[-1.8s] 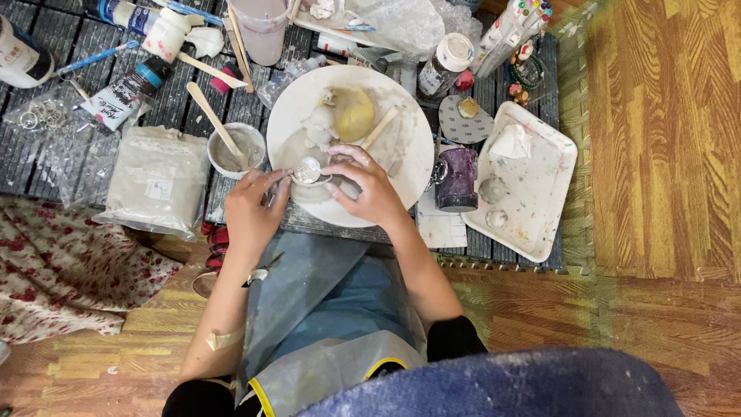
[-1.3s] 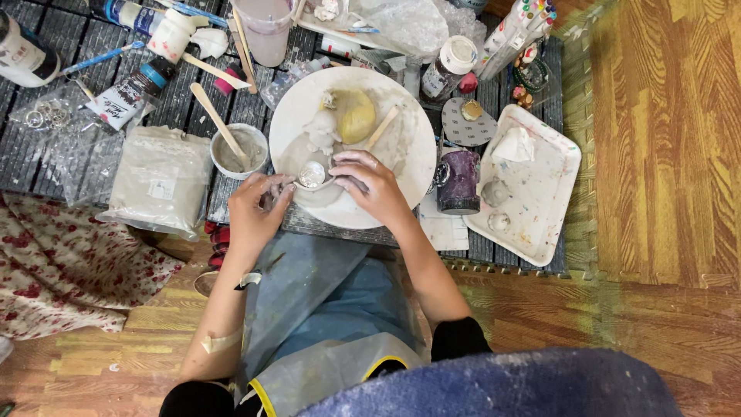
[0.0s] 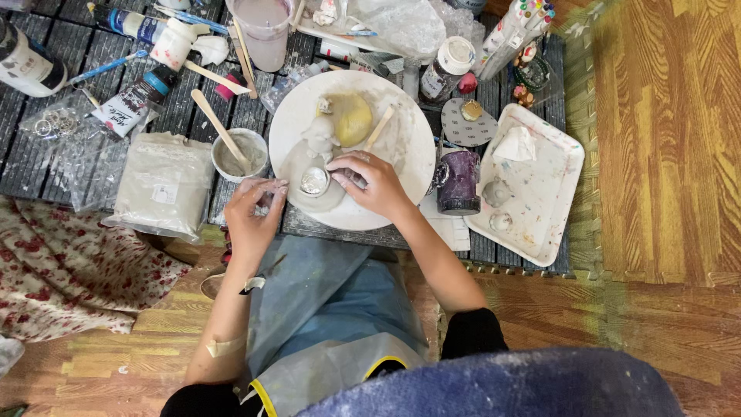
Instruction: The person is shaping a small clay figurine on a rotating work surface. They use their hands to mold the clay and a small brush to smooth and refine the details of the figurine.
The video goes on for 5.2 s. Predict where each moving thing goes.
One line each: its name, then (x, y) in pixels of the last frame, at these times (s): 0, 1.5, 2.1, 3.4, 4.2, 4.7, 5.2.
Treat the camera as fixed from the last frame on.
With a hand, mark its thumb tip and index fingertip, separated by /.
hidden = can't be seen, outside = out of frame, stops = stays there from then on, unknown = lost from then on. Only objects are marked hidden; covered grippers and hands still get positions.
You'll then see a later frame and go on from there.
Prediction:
left hand: (282, 190)/(281, 181) (303, 205)/(295, 191) (302, 205)/(294, 193) (301, 203)/(289, 173) (306, 209)/(310, 189) (312, 210)/(312, 186) (308, 209)/(305, 197)
right hand: (336, 176)/(332, 165) (351, 184)/(355, 169) (330, 180)/(331, 167) (332, 197)/(331, 168) (331, 201)/(329, 171) stops

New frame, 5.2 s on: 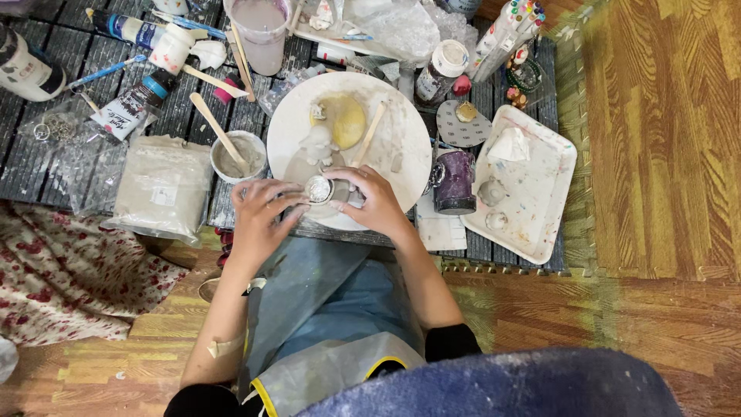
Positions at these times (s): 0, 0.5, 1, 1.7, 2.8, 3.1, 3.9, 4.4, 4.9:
small round metal cup: (318, 189) (320, 191) (323, 189) (295, 135) stops
gray clay figurine with flat base: (315, 169) (317, 171) (331, 169) (318, 139) stops
small gray clay lump: (317, 112) (317, 112) (317, 112) (317, 112) (317, 112) (317, 112) (363, 96) hidden hidden
left hand: (305, 211)/(302, 199) (305, 211)/(302, 201) (315, 211)/(314, 194) (373, 212)/(372, 200) (351, 203)/(349, 185) (353, 207)/(350, 190) (358, 215)/(353, 190) (348, 212)/(345, 185) (355, 220)/(355, 199)
right hand: (330, 205)/(328, 174) (336, 205)/(335, 178) (412, 184)/(412, 177) (435, 153)/(418, 163) (382, 188)/(384, 181) (390, 137)/(389, 129) (354, 99)/(354, 82) (404, 171)/(396, 152) (365, 208)/(369, 192)

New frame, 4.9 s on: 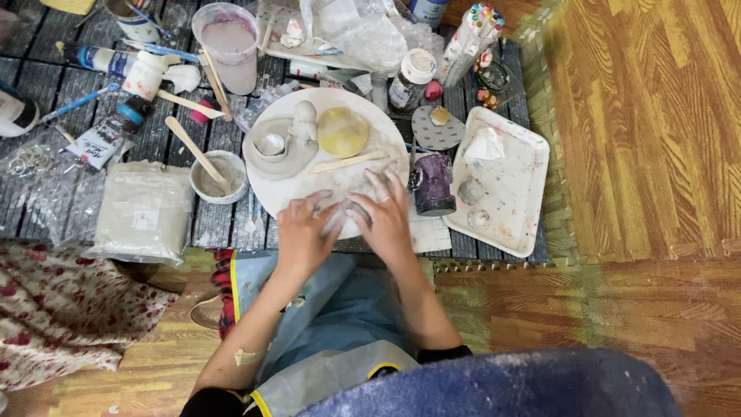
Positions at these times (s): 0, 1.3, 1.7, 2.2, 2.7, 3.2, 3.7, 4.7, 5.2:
small round metal cup: (271, 145) (307, 208) (321, 210) stops
gray clay figurine with flat base: (284, 142) (295, 195) (309, 196) (312, 195) stops
left hand: (340, 228)/(338, 207) (274, 216)/(283, 194) (307, 205)/(303, 191) (306, 210)/(301, 193) (316, 223)/(308, 205) (312, 224)/(308, 209) (319, 232)/(310, 211) (317, 233)/(306, 222) (315, 232)/(305, 216)
right hand: (349, 215)/(351, 198) (304, 224)/(317, 184) (322, 229)/(327, 213) (324, 228)/(331, 211) (325, 225)/(338, 195) (328, 227)/(337, 191) (328, 231)/(330, 190) (331, 229)/(321, 192) (335, 226)/(335, 199)

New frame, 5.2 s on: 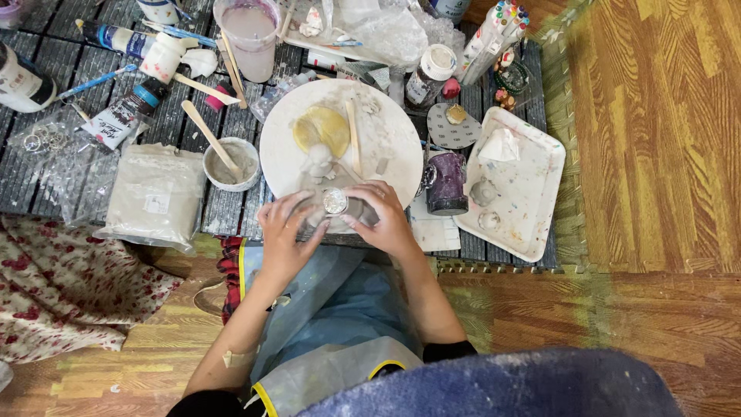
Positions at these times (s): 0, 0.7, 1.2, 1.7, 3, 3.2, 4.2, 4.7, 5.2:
small round metal cup: (335, 202) (361, 202) (382, 193) (382, 194) (258, 204) stops
gray clay figurine with flat base: (328, 185) (351, 194) (370, 190) (368, 190) (357, 193) (355, 193) (350, 197) stops
left hand: (325, 224)/(316, 207) (343, 237)/(336, 221) (366, 223)/(360, 202) (376, 218)/(365, 195) (256, 221)/(252, 211) (261, 215)/(252, 200) (342, 210)/(334, 196) (346, 203)/(341, 192) (344, 205)/(340, 196)
right hand: (345, 219)/(347, 191) (390, 173)/(392, 160) (392, 201)/(394, 182) (382, 209)/(396, 183) (388, 201)/(384, 185) (391, 196)/(380, 185) (360, 193)/(352, 185) (376, 216)/(370, 205) (377, 218)/(371, 211)

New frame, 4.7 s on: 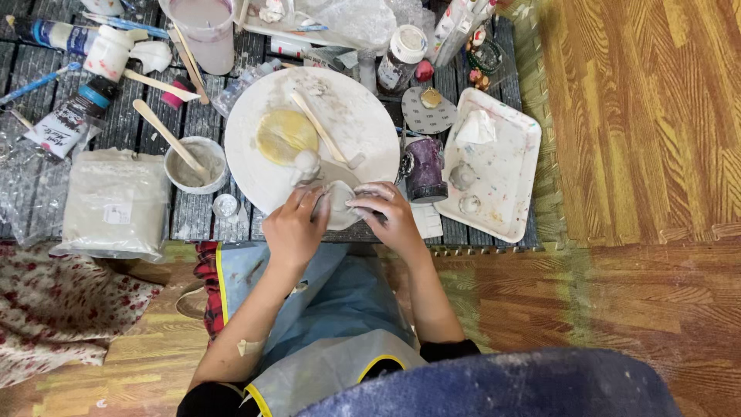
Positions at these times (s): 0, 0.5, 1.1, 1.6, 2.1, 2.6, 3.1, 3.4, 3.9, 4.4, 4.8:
right hand: (357, 211)/(351, 200) (359, 213)/(352, 205) (357, 214)/(351, 205) (360, 210)/(351, 199) (343, 187)/(341, 177) (358, 199)/(347, 177) (351, 204)/(343, 176) (343, 212)/(342, 173) (331, 221)/(328, 183) (350, 201)/(338, 182) (355, 200)/(345, 184)

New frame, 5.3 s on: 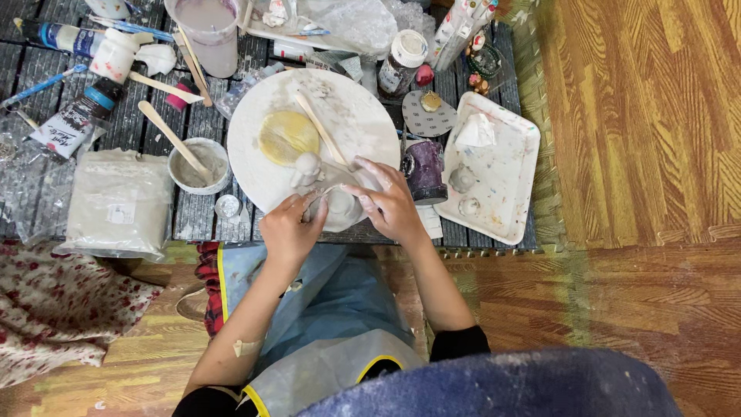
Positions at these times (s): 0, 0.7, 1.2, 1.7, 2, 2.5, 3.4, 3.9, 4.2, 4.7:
left hand: (323, 201)/(317, 192) (322, 201)/(317, 192) (323, 201)/(317, 191) (322, 206)/(318, 195) (319, 205)/(314, 196) (313, 213)/(316, 195) (315, 212)/(313, 198) (315, 211)/(313, 197) (320, 208)/(314, 197) (310, 206)/(307, 198)
right hand: (360, 196)/(347, 188) (361, 224)/(350, 207) (361, 228)/(354, 211) (350, 221)/(349, 211) (345, 219)/(347, 209) (349, 221)/(348, 213) (334, 217)/(331, 192) (348, 203)/(341, 186) (338, 193)/(332, 184) (356, 169)/(356, 163)

